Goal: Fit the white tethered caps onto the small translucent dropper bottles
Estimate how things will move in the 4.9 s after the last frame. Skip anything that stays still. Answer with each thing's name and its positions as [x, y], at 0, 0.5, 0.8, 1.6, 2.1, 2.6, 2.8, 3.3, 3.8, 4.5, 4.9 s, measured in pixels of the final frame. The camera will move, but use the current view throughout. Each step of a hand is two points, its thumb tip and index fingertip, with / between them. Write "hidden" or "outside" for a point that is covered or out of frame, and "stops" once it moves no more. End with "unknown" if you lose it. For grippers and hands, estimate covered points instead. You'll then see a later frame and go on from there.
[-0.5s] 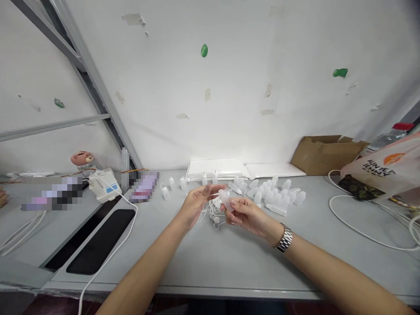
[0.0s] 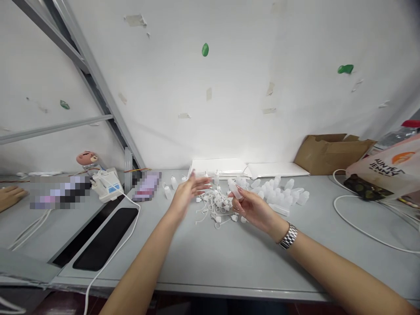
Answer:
small translucent dropper bottle: [234, 190] [233, 191] [232, 192] [223, 199] [222, 200] [225, 199] stops
white tethered cap: [199, 199] [199, 198] [199, 197] [211, 188] [216, 191] [219, 194] stops
left hand: [198, 174]/[210, 180] [199, 201]/[202, 195] [198, 199]/[200, 193] [209, 187]/[212, 181] [215, 188]/[215, 188] [218, 191]/[219, 189] stops
right hand: [238, 186]/[233, 198] [236, 189]/[230, 199] [236, 191]/[229, 200] [226, 202]/[223, 211] [224, 204]/[227, 216] [225, 201]/[229, 213] [225, 202]/[230, 210] [228, 205]/[232, 206] [226, 205]/[231, 212] [231, 196]/[234, 207] [231, 191]/[227, 210]

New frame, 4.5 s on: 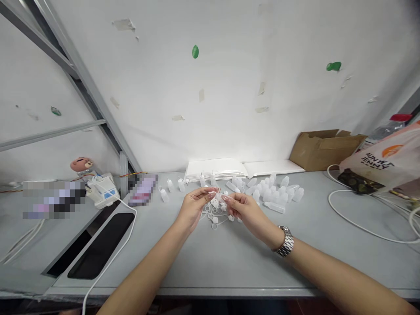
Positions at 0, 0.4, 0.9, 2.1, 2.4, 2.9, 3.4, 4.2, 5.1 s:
right hand: [225, 197]/[229, 208] [226, 192]/[222, 210] [225, 195]/[229, 206] [226, 199]/[228, 200] [228, 189]/[235, 210] [227, 192]/[230, 203] [225, 194]/[225, 198] [228, 189]/[226, 210] [224, 195]/[222, 202]

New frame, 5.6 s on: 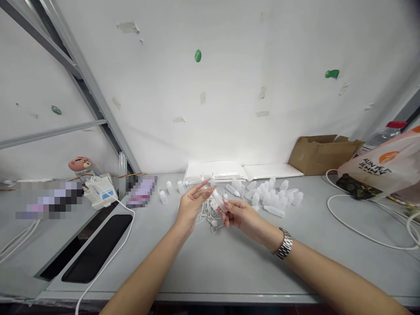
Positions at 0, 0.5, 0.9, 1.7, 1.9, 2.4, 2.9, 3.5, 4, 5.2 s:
small translucent dropper bottle: [219, 199] [225, 191] [221, 200] [221, 200] [221, 200] [222, 201] [223, 198] [221, 201] stops
white tethered cap: [214, 192] [220, 185] [213, 194] [212, 195] [212, 195] [212, 195] [214, 193] [211, 198] [211, 199] [214, 200]
left hand: [211, 189]/[208, 179] [206, 187]/[205, 182] [208, 190]/[209, 187] [208, 192]/[209, 188] [209, 192]/[210, 188] [206, 189]/[208, 186] [205, 187]/[208, 185] [202, 189]/[208, 189] [206, 192]/[211, 192] [211, 194]/[217, 193]
right hand: [225, 200]/[222, 213] [229, 193]/[229, 203] [223, 202]/[225, 206] [223, 202]/[227, 207] [223, 202]/[227, 207] [223, 204]/[226, 207] [225, 201]/[227, 206] [223, 205]/[225, 208] stops

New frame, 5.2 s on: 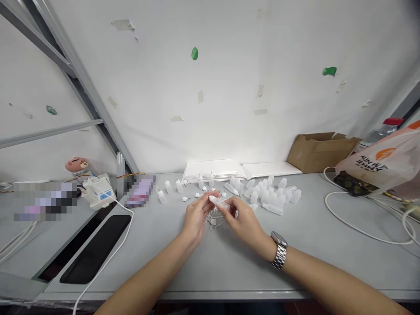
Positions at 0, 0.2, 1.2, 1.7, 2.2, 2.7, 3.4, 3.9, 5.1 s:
small translucent dropper bottle: [220, 203] [221, 197] [228, 191] [220, 182] stops
white tethered cap: [212, 199] [215, 191] [221, 186] [219, 176] stops
small translucent dropper bottle: hidden hidden hidden hidden [243, 190] [236, 192] [235, 192] [220, 201] [223, 200]
white tethered cap: hidden hidden hidden hidden hidden [211, 205] [211, 198] [213, 200] [218, 195]
left hand: [209, 193]/[216, 192] [199, 184]/[207, 183] [195, 187]/[196, 185] [183, 195]/[186, 191] [186, 195]/[188, 192] [215, 210]/[210, 210] [211, 197]/[211, 198] [213, 194]/[209, 199] [218, 195]/[219, 190]
right hand: [221, 205]/[224, 210] [224, 198]/[226, 205] [223, 192]/[226, 188] [219, 182]/[221, 184] [245, 193]/[238, 192] [237, 198]/[233, 193] [234, 190]/[234, 191] [226, 200]/[227, 200] [229, 200]/[226, 203]

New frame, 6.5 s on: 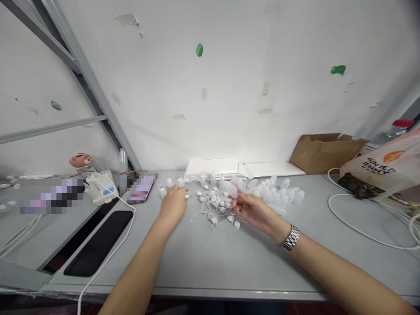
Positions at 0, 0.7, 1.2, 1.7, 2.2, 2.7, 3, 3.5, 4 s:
small translucent dropper bottle: [230, 188] [227, 192] [225, 196] [223, 197] [223, 198] [226, 197] [226, 198] [225, 199] [230, 202]
white tethered cap: [236, 186] [233, 189] [231, 192] [228, 194] [227, 197] [220, 193] [221, 193] [220, 195] [224, 202]
small white dropper tip: [187, 196] [187, 193] [204, 187] [216, 192] [217, 195] [217, 195] [219, 195] hidden hidden
left hand: [183, 196]/[187, 190] [184, 200]/[190, 196] [208, 189]/[205, 186] [213, 190]/[210, 189] [215, 192]/[217, 190] [216, 193]/[217, 190] [217, 194]/[217, 190] [218, 189]/[219, 201] [222, 199]/[220, 206]
right hand: [237, 191]/[235, 199] [235, 194]/[233, 204] [233, 197]/[233, 206] [231, 197]/[231, 207] [229, 200]/[230, 204] [232, 194]/[228, 196] [230, 197]/[232, 205] [231, 198]/[231, 206] [233, 194]/[237, 215]

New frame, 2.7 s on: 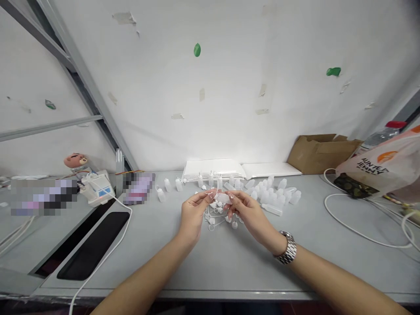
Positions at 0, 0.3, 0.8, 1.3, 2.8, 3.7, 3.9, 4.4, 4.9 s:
white tethered cap: [218, 193] [219, 194] [217, 196] [221, 203] [237, 189] [234, 192] stops
left hand: [213, 194]/[214, 191] [215, 195]/[215, 191] [215, 190]/[216, 202] [219, 200]/[217, 207] [218, 196]/[219, 192] [217, 201]/[214, 184] [215, 200]/[213, 184] [215, 201]/[215, 186] [212, 203]/[216, 188]
right hand: [230, 195]/[226, 197] [227, 197]/[229, 206] [228, 199]/[229, 207] [231, 194]/[235, 215] [242, 183]/[241, 205] [238, 192]/[245, 204] [238, 192]/[245, 204] [237, 192]/[245, 205] [236, 195]/[242, 207]

